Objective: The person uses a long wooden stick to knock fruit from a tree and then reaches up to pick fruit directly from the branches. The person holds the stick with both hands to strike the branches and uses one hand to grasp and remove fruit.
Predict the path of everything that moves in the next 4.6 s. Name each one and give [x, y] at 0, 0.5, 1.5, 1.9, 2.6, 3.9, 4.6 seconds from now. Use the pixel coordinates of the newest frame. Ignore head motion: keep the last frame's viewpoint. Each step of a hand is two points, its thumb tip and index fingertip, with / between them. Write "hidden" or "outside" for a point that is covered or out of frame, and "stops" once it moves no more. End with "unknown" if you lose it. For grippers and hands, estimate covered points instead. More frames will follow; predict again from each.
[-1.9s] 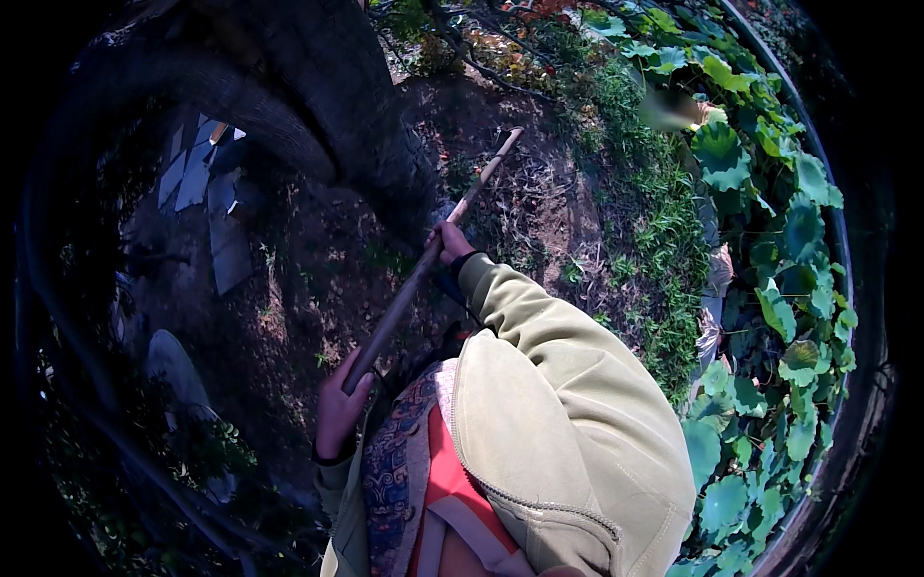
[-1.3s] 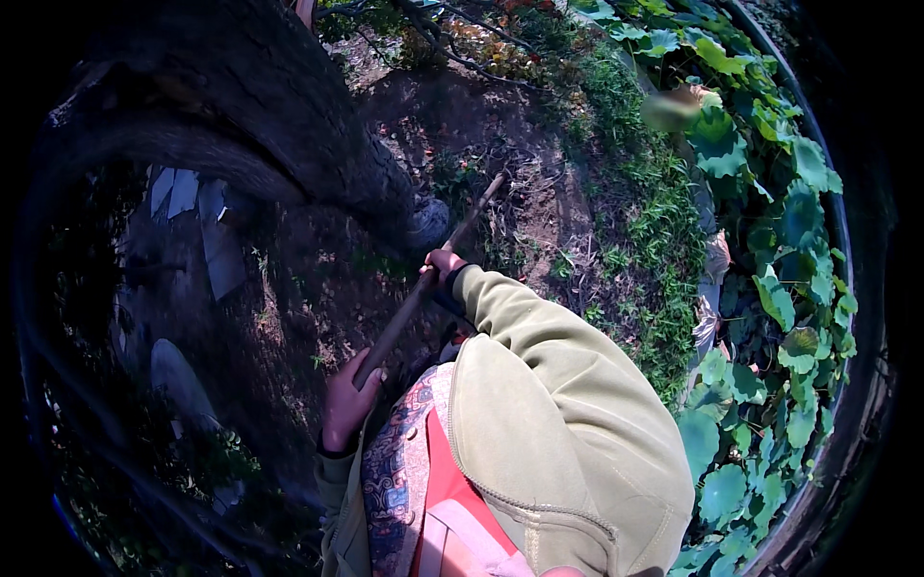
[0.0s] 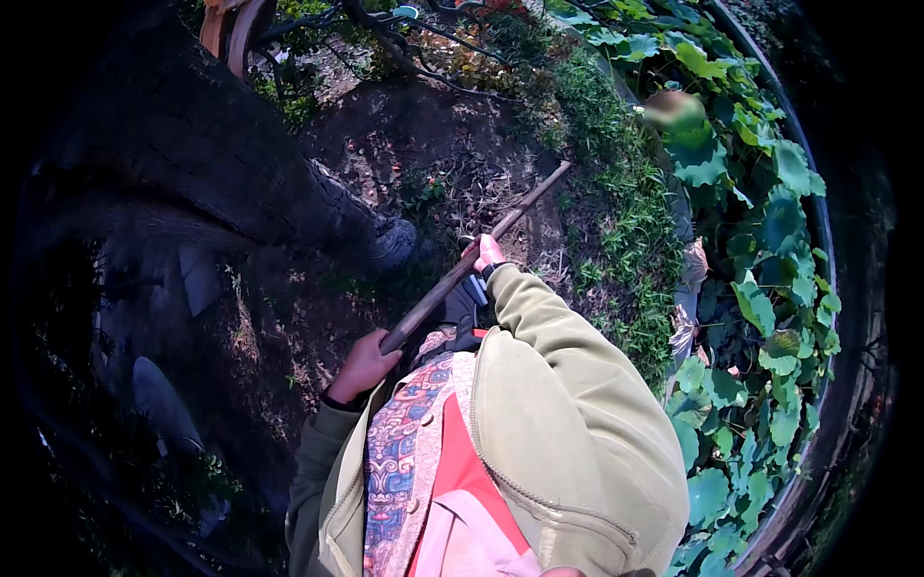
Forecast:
long wooden-handled hoe: [474, 255] [494, 177] [476, 166] [483, 162] [479, 160] stops
left hand: [399, 354]/[392, 344] [438, 233]/[430, 230] [427, 211]/[419, 209] [434, 200]/[422, 200] [430, 190]/[416, 186] [432, 187]/[418, 191] [416, 177]/[404, 183]
right hand: [474, 234]/[473, 238] [494, 171]/[491, 174] [473, 169]/[471, 171] [482, 164]/[482, 166] [479, 164]/[480, 167] stops

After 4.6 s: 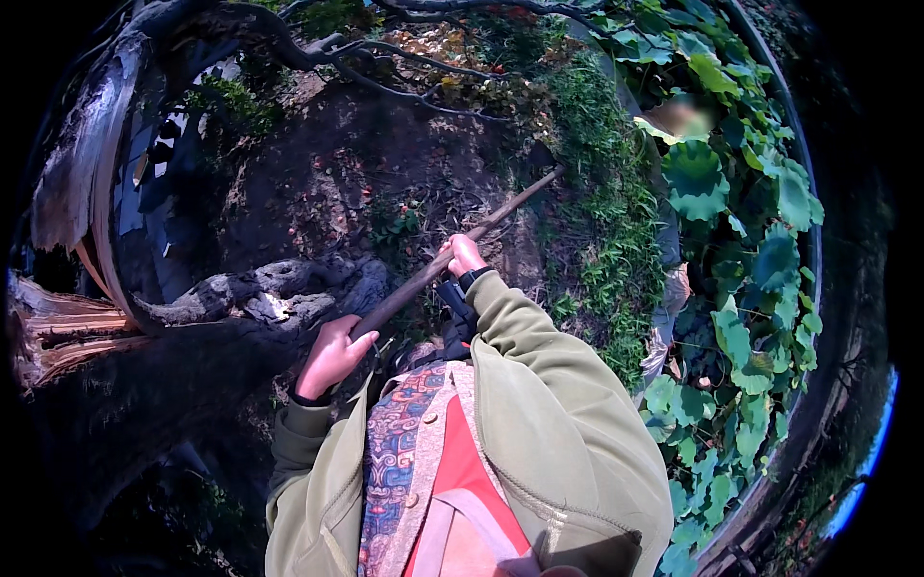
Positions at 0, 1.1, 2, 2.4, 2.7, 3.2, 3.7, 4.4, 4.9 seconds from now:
long wooden-handled hoe: [450, 255] [458, 252] [448, 241] [440, 240] [438, 240] [418, 276] [389, 330] [357, 402] [371, 421]
left hand: [375, 335]/[362, 335] [383, 318]/[369, 320] [389, 309]/[381, 306] [386, 310]/[376, 309] [384, 317]/[371, 316] [351, 366]/[339, 366] [308, 432]/[306, 418] [270, 499]/[277, 491] [308, 512]/[315, 509]
right hand: [450, 237]/[449, 237] [460, 231]/[459, 230] [453, 224]/[449, 226] [442, 223]/[440, 226] [438, 226]/[435, 229] [420, 253]/[418, 254] [392, 294]/[393, 292] [354, 356]/[351, 355] [379, 374]/[378, 376]

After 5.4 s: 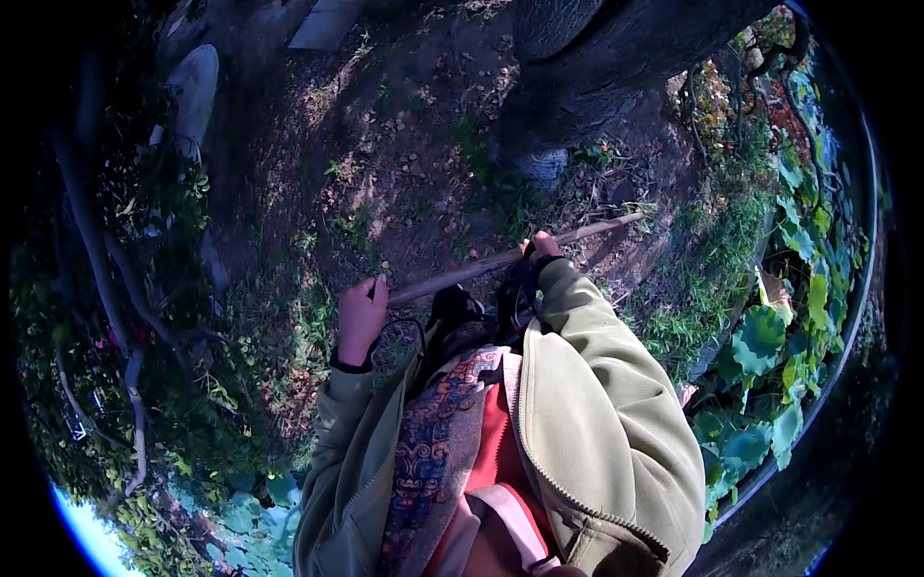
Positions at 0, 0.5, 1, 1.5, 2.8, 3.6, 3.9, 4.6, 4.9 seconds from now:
long wooden-handled hoe: [515, 255] [467, 263] [478, 254] [470, 233] [492, 204] [509, 192] [504, 179] [475, 194] [480, 199]
left hand: [383, 281]/[382, 297] [345, 293]/[337, 307] [366, 288]/[356, 290] [348, 248]/[343, 254] [256, 274]/[252, 263] [125, 258]/[104, 287] [127, 268]/[107, 296] stops
right hand: [524, 248]/[525, 244] [478, 254]/[481, 250] [491, 242]/[494, 231] [496, 220]/[491, 211] [499, 220]/[493, 208] [530, 195]/[528, 187] [511, 182]/[502, 179] [504, 176]/[495, 169] [497, 189]/[488, 180]

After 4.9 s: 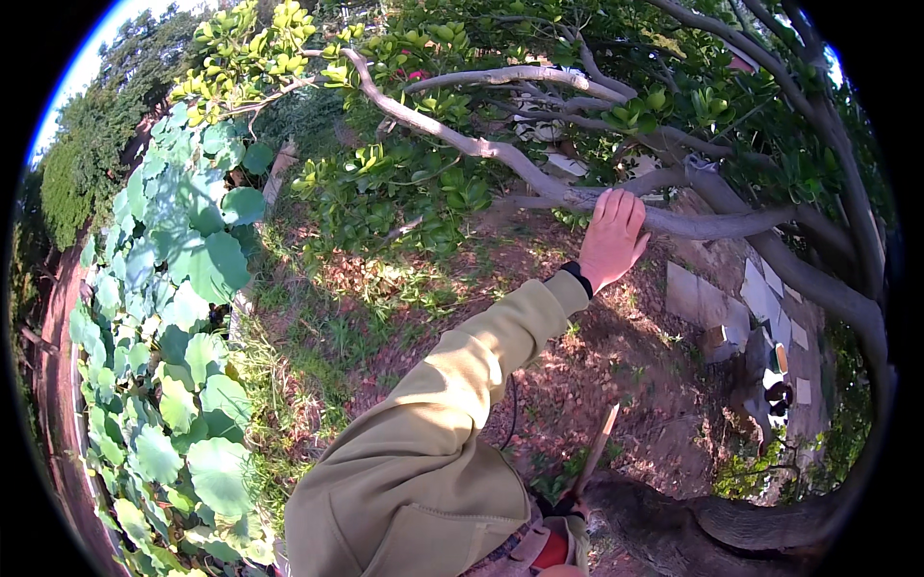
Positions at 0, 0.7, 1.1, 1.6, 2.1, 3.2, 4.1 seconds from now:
long wooden-handled hoe: [580, 485] [574, 504] [598, 522] outside outside outside outside
left hand: [648, 238]/[641, 200] [644, 226]/[641, 196] [638, 218]/[635, 189] [636, 217]/[636, 192] [627, 209]/[622, 187] [636, 218]/[635, 193] [641, 242]/[650, 204]
right hand: [591, 497]/[595, 488] [572, 503]/[575, 501] [599, 532]/[602, 523] [605, 569]/[612, 570] outside outside outside

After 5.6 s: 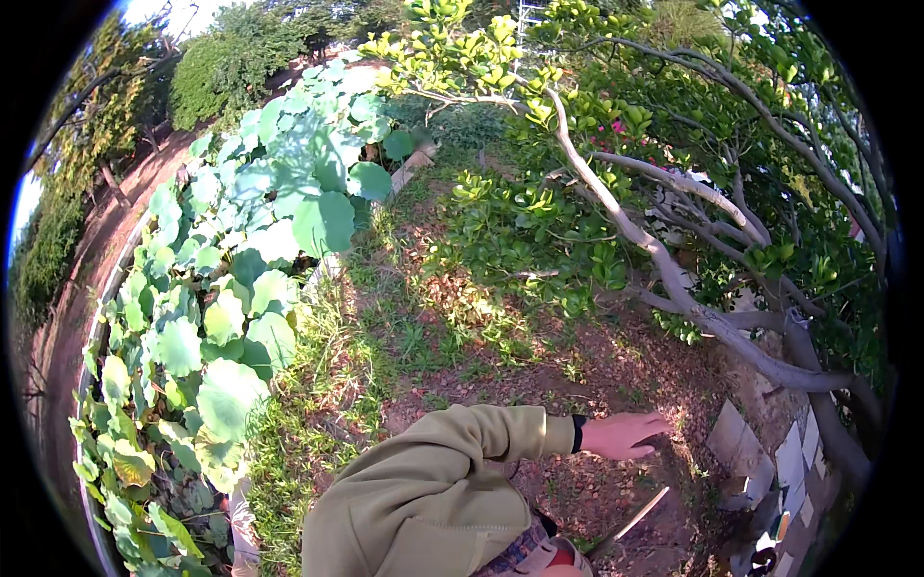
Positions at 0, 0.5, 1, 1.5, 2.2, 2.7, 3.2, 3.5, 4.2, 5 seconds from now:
long wooden-handled hoe: [614, 538] [595, 507] [584, 518] [587, 522] [585, 528] [573, 544] [570, 556] [576, 543] [579, 551] [555, 560]
left hand: [648, 450]/[672, 426] [614, 474]/[628, 451] [597, 506]/[603, 492] [614, 516]/[640, 488] [601, 535]/[621, 515] [592, 544]/[617, 523] [590, 562]/[619, 536] [596, 554]/[621, 528] [597, 548]/[626, 522] [612, 538]/[623, 526]
right hand: [610, 516]/[605, 516] [585, 468]/[580, 469] [581, 472]/[578, 474] [580, 469]/[577, 471] [574, 474]/[571, 476] [571, 479]/[568, 482] [575, 489]/[572, 491] [585, 495]/[583, 498] [578, 545]/[572, 547] [551, 567]/[543, 565]

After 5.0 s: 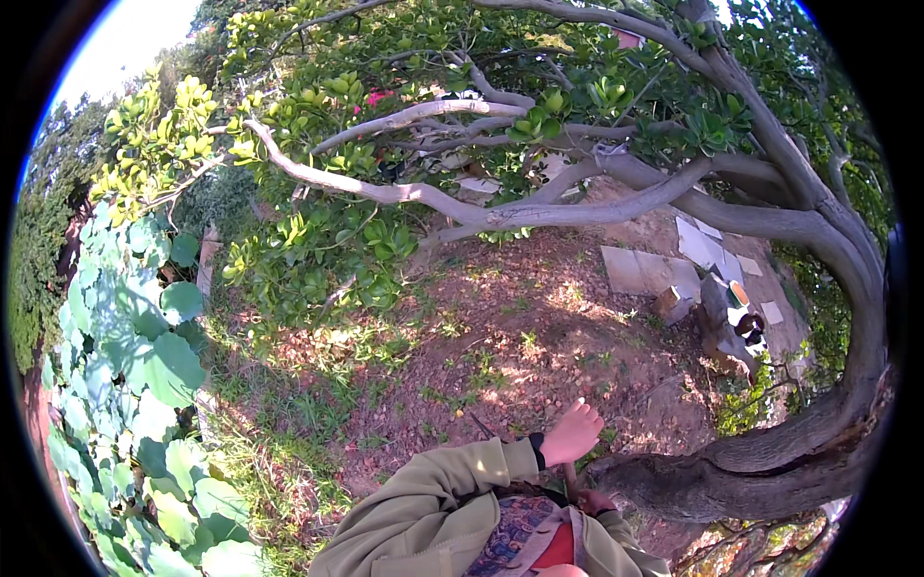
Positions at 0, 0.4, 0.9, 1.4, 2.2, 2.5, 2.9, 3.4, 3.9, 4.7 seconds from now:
long wooden-handled hoe: [572, 488] [573, 488] [579, 492] [588, 512] [581, 490] [583, 474] [634, 475] [607, 431] [599, 412] [623, 407]
left hand: [594, 441]/[594, 426] [579, 430]/[569, 426] [589, 439]/[579, 433] [609, 467]/[601, 458] [614, 373]/[619, 367] [633, 398]/[643, 386] [634, 437]/[633, 430] [615, 391]/[618, 382] [598, 391]/[600, 379] [624, 366]/[624, 358]
right hand: [578, 490]/[570, 494] [580, 495]/[571, 495] [576, 472]/[574, 475] [575, 520]/[577, 523] [562, 492]/[556, 495] [562, 469]/[555, 475] [586, 454]/[576, 454] [731, 472]/[738, 464] [799, 429]/[823, 452] [800, 413]/[822, 449]

